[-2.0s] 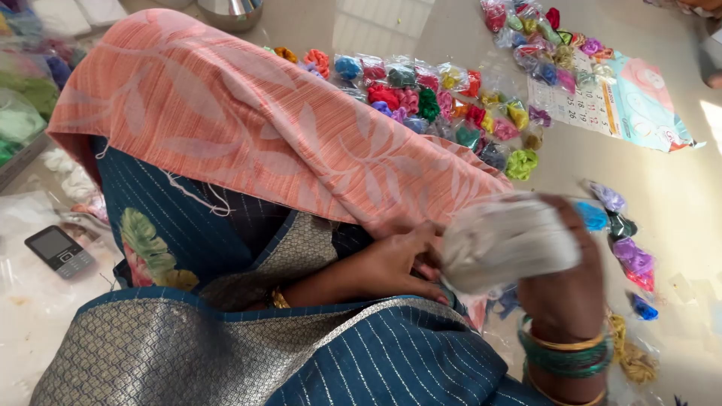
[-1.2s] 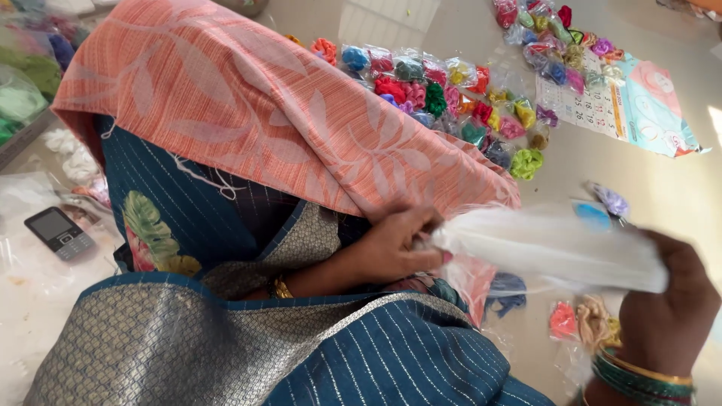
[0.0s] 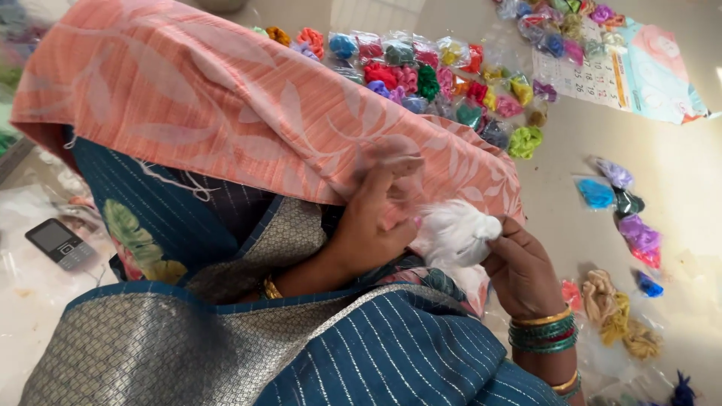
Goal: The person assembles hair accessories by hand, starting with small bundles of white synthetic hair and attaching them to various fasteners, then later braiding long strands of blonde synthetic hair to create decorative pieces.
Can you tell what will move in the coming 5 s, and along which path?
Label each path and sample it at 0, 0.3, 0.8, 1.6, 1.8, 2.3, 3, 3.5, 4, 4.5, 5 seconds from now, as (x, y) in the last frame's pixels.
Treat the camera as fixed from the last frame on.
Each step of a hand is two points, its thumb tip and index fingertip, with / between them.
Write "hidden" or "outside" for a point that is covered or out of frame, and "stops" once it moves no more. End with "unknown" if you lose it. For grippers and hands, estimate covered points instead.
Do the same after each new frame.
white synthetic hair bundle: (459, 232) (452, 229) (435, 223) (447, 217) (433, 218) (439, 204) (438, 214) (437, 212) (438, 207) (443, 219) (446, 206)
left hand: (417, 217)/(416, 165) (425, 211)/(427, 196) (435, 235)/(439, 197) (435, 223)/(433, 218) (437, 221)/(434, 194) (403, 185)/(410, 200) (429, 216)/(439, 207) (418, 201)/(418, 216) (408, 193)/(407, 207) (426, 208)/(427, 217) (408, 187)/(410, 204)
right hand: (494, 238)/(480, 224) (484, 236)/(463, 216) (464, 236)/(443, 224) (477, 224)/(453, 212) (462, 232)/(438, 221) (501, 248)/(496, 226) (449, 226)/(434, 194) (527, 274)/(529, 251) (513, 248)/(494, 224) (478, 241)/(488, 191) (543, 254)/(539, 237)

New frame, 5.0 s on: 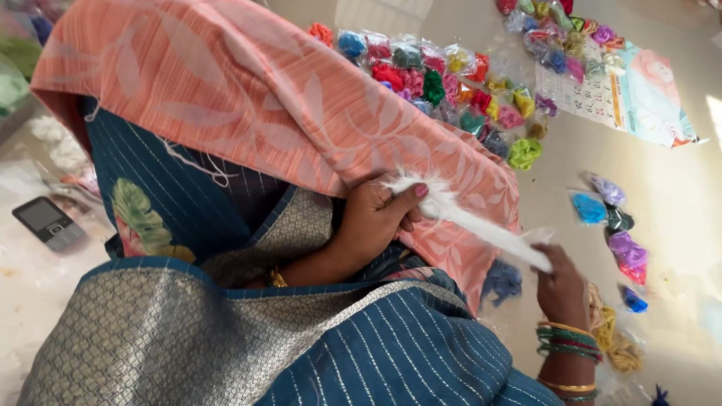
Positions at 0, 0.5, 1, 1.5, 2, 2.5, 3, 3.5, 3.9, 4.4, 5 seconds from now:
white synthetic hair bundle: (451, 211) (438, 212) (434, 216) (430, 203) (435, 212) (432, 200) (440, 220) (434, 207) (440, 221) (441, 207) (447, 223)
left hand: (421, 188)/(421, 206) (428, 200)/(424, 222) (411, 183)/(410, 204) (420, 190)/(416, 211) (415, 183)/(409, 207) (410, 181)/(413, 201) (423, 195)/(417, 218) (412, 185)/(413, 204) (421, 197)/(421, 215) (413, 187)/(415, 211) (436, 217)/(436, 229)
right hand: (540, 264)/(537, 247) (434, 246)/(443, 209) (519, 295)/(521, 278) (449, 232)/(445, 219) (514, 279)/(513, 256) (499, 236)/(485, 214) (513, 264)/(513, 235) (505, 254)/(496, 237) (511, 279)/(508, 259) (513, 253)/(501, 226) (449, 259)/(456, 203)

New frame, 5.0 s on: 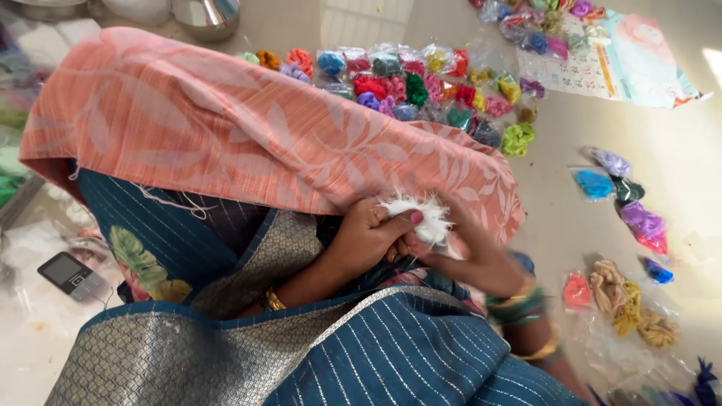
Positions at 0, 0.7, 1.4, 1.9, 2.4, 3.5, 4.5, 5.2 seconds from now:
left hand: (416, 218)/(418, 228) (406, 205)/(410, 219) (393, 193)/(398, 209) (411, 214)/(413, 228) (394, 199)/(398, 214) (408, 215)/(415, 229) (412, 220)/(409, 245) (402, 211)/(401, 236)
right hand: (436, 256)/(435, 201) (516, 275)/(510, 252) (545, 269)/(531, 250) (427, 254)/(441, 183) (538, 287)/(533, 273) (517, 261)/(508, 227) (462, 266)/(475, 193) (536, 288)/(537, 263)

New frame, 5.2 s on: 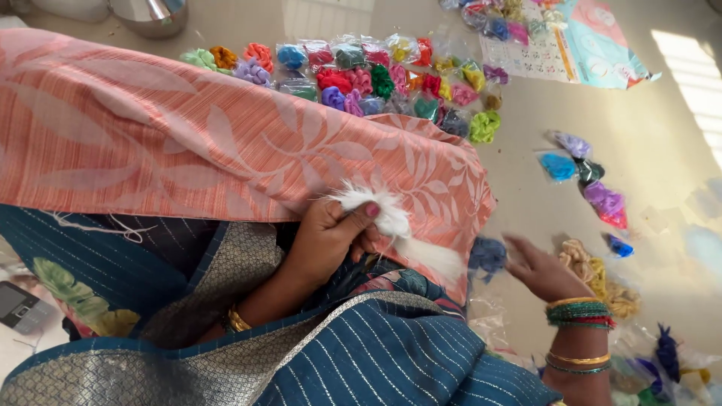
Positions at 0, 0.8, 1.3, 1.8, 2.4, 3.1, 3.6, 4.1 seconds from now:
white synthetic hair bundle: (395, 226) (406, 223) (386, 216) (390, 216) (387, 200) (395, 217) (404, 207) (406, 229)
left hand: (372, 209)/(373, 234) (356, 196)/(364, 217) (374, 212)/(379, 234) (356, 192)/(367, 210) (355, 191)/(365, 211) (368, 196)/(375, 215) (362, 194)/(369, 215) (384, 209)/(386, 231)
right hand: (511, 273)/(510, 247) (524, 261)/(511, 252) (419, 248)/(400, 219) (504, 265)/(491, 241) (461, 219)/(448, 203) (474, 220)/(467, 183) (515, 238)/(494, 216) (484, 243)/(477, 190)

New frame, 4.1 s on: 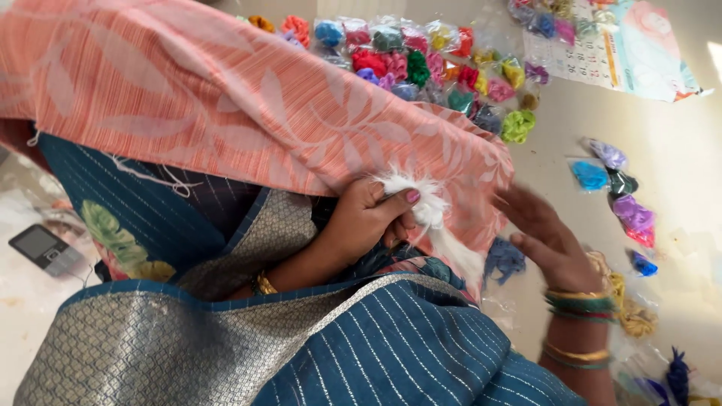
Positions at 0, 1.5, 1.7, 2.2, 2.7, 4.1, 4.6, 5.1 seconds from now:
white synthetic hair bundle: (433, 218) (422, 185) (409, 195) (425, 213) (425, 205) (438, 206) (435, 204) (433, 198)
left hand: (414, 195)/(412, 218) (402, 152)/(412, 175) (390, 144)/(407, 149) (418, 177)/(403, 183) (426, 178)/(417, 175) (450, 231)/(448, 242) (439, 210)/(448, 229) (441, 215)/(430, 183)
right hand: (509, 241)/(508, 188) (479, 241)/(470, 217) (456, 256)/(458, 238) (582, 326)/(591, 321) unknown

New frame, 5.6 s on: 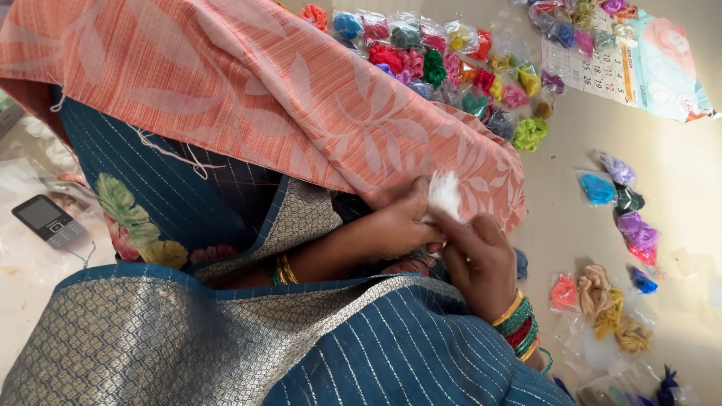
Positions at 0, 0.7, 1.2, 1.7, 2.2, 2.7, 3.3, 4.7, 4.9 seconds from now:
white synthetic hair bundle: (443, 201) (445, 224) (444, 228) (445, 229) (452, 223) (459, 235) (453, 216) (445, 200) (448, 211)
left hand: (449, 231)/(439, 180) (455, 238)/(442, 214) (443, 223)/(438, 215) (449, 224)/(457, 227) (451, 225)/(453, 210) (427, 217)/(451, 183) (427, 214)/(442, 202) (454, 208)/(463, 232) (457, 231)/(461, 248)
right hand: (453, 244)/(445, 209) (460, 232)/(457, 212) (458, 231)/(461, 220) (463, 227)/(472, 214) (466, 234)/(469, 220) (504, 243)/(495, 224) (467, 239)/(458, 204) (468, 228)/(457, 208) (452, 242)/(448, 222)

